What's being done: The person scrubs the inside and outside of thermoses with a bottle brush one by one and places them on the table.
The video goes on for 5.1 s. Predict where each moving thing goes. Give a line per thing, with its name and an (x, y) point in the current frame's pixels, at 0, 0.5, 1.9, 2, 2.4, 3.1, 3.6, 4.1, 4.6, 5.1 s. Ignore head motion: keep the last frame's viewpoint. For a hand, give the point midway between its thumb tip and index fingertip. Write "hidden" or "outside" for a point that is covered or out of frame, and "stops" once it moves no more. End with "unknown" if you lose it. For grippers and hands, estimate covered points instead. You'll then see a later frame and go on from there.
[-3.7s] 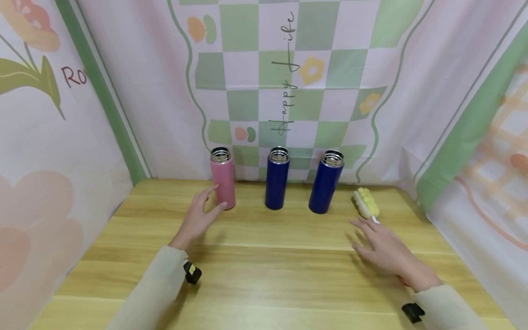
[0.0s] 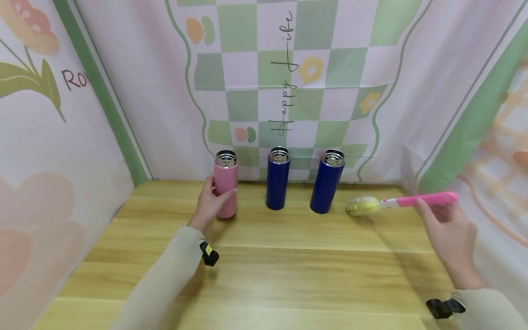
pink thermos: (226, 184) (230, 194) (250, 212) (251, 213) (254, 211) (254, 210) (254, 211) (256, 211) (258, 210) (269, 210)
pink-handled yellow sponge bottle brush: (400, 203) (402, 201) (374, 195) (371, 193) (363, 192) (355, 191) (347, 191) (339, 190) (327, 193) (301, 202)
left hand: (239, 181) (243, 190) (260, 213) (262, 214) (265, 212) (265, 211) (266, 212) (268, 212) (271, 211) (282, 211)
right hand: (431, 202) (435, 193) (421, 189) (419, 187) (413, 185) (407, 183) (396, 181) (386, 181) (370, 183) (343, 192)

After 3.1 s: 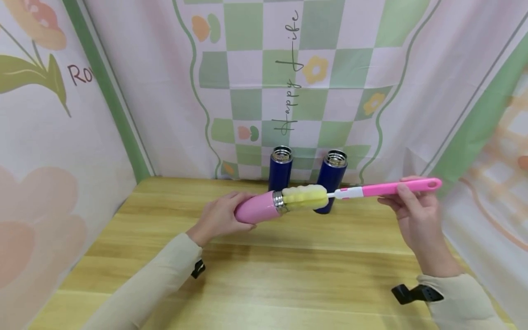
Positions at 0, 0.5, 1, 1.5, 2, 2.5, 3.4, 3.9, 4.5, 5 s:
pink thermos: (256, 209) (256, 210) (258, 210) (260, 209) (272, 209) (274, 208) (265, 206) (264, 205) (259, 205) (259, 206)
pink-handled yellow sponge bottle brush: (358, 192) (350, 192) (342, 191) (330, 193) (303, 202) (299, 201) (316, 194) (325, 192) (331, 192) (335, 192)
left hand: (267, 210) (268, 211) (270, 211) (273, 210) (284, 210) (286, 210) (278, 208) (276, 208) (269, 207) (269, 207)
right hand: (410, 185) (399, 183) (389, 182) (373, 184) (346, 192) (340, 191) (363, 183) (374, 181) (381, 182) (384, 182)

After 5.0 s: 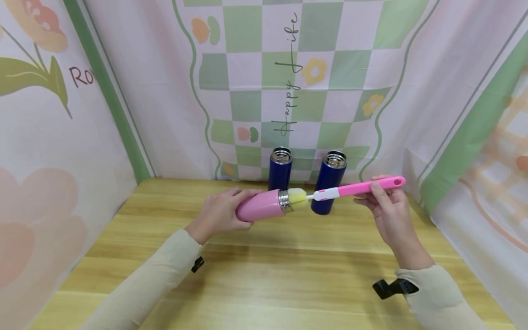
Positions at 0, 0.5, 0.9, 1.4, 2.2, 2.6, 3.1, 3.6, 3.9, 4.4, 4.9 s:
pink thermos: (258, 206) (259, 205) (260, 205) (261, 205) (270, 209) (271, 209) (264, 206) (260, 203) (258, 202) stops
pink-handled yellow sponge bottle brush: (334, 192) (335, 193) (329, 193) (319, 194) (299, 201) (295, 203) (305, 199) (315, 194) (317, 192) (327, 191) (341, 190)
left hand: (268, 207) (270, 206) (270, 206) (272, 206) (281, 210) (281, 210) (275, 208) (271, 206) (268, 205) stops
right hand: (383, 183) (381, 184) (376, 185) (364, 186) (343, 190) (335, 194) (347, 188) (359, 183) (362, 182) (374, 181) (388, 180)

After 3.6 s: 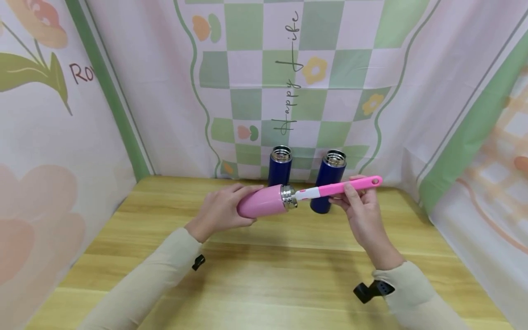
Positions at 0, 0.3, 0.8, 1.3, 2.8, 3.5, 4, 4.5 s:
pink-handled yellow sponge bottle brush: (315, 192) (317, 191) (327, 190) (341, 189) (352, 193) (350, 181) (354, 183) (350, 191)
left hand: (270, 204) (268, 203) (264, 204) (265, 204) (261, 203) (262, 206) (262, 204) (260, 201)
right hand: (358, 182) (361, 181) (373, 180) (387, 179) (402, 181) (402, 176) (402, 179) (397, 183)

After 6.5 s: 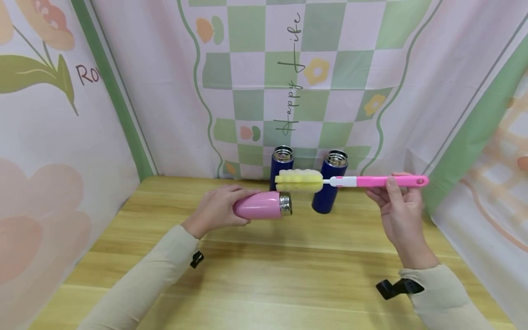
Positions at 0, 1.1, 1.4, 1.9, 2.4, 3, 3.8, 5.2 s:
pink thermos: (257, 205) (254, 195) (250, 200) (251, 205) (254, 207) (254, 206) (247, 194) (250, 205)
pink-handled yellow sponge bottle brush: (351, 182) (357, 186) (358, 184) (354, 183) (349, 181) (340, 181) (328, 198) (330, 193)
left hand: (267, 207) (266, 198) (265, 195) (265, 195) (266, 193) (262, 190) (250, 179) (253, 188)
right hand: (402, 177) (406, 180) (407, 178) (403, 179) (399, 177) (386, 179) (372, 191) (375, 184)

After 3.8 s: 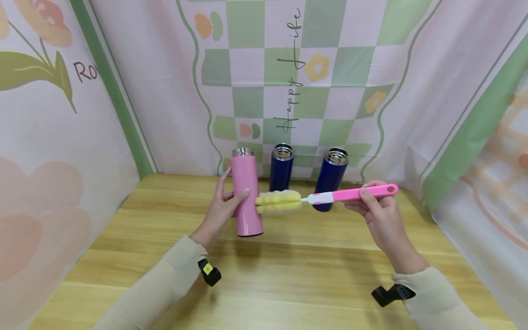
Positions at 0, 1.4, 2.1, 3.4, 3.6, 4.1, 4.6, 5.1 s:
pink thermos: (247, 192) (249, 203) (250, 207) (251, 199) (249, 197) (245, 195) stops
pink-handled yellow sponge bottle brush: (328, 197) (330, 192) (334, 184) (331, 188) (329, 194) (329, 205) stops
left hand: (249, 178) (252, 187) (261, 195) (254, 187) (251, 185) (247, 182) stops
right hand: (372, 190) (375, 183) (381, 178) (377, 182) (375, 187) (375, 194) stops

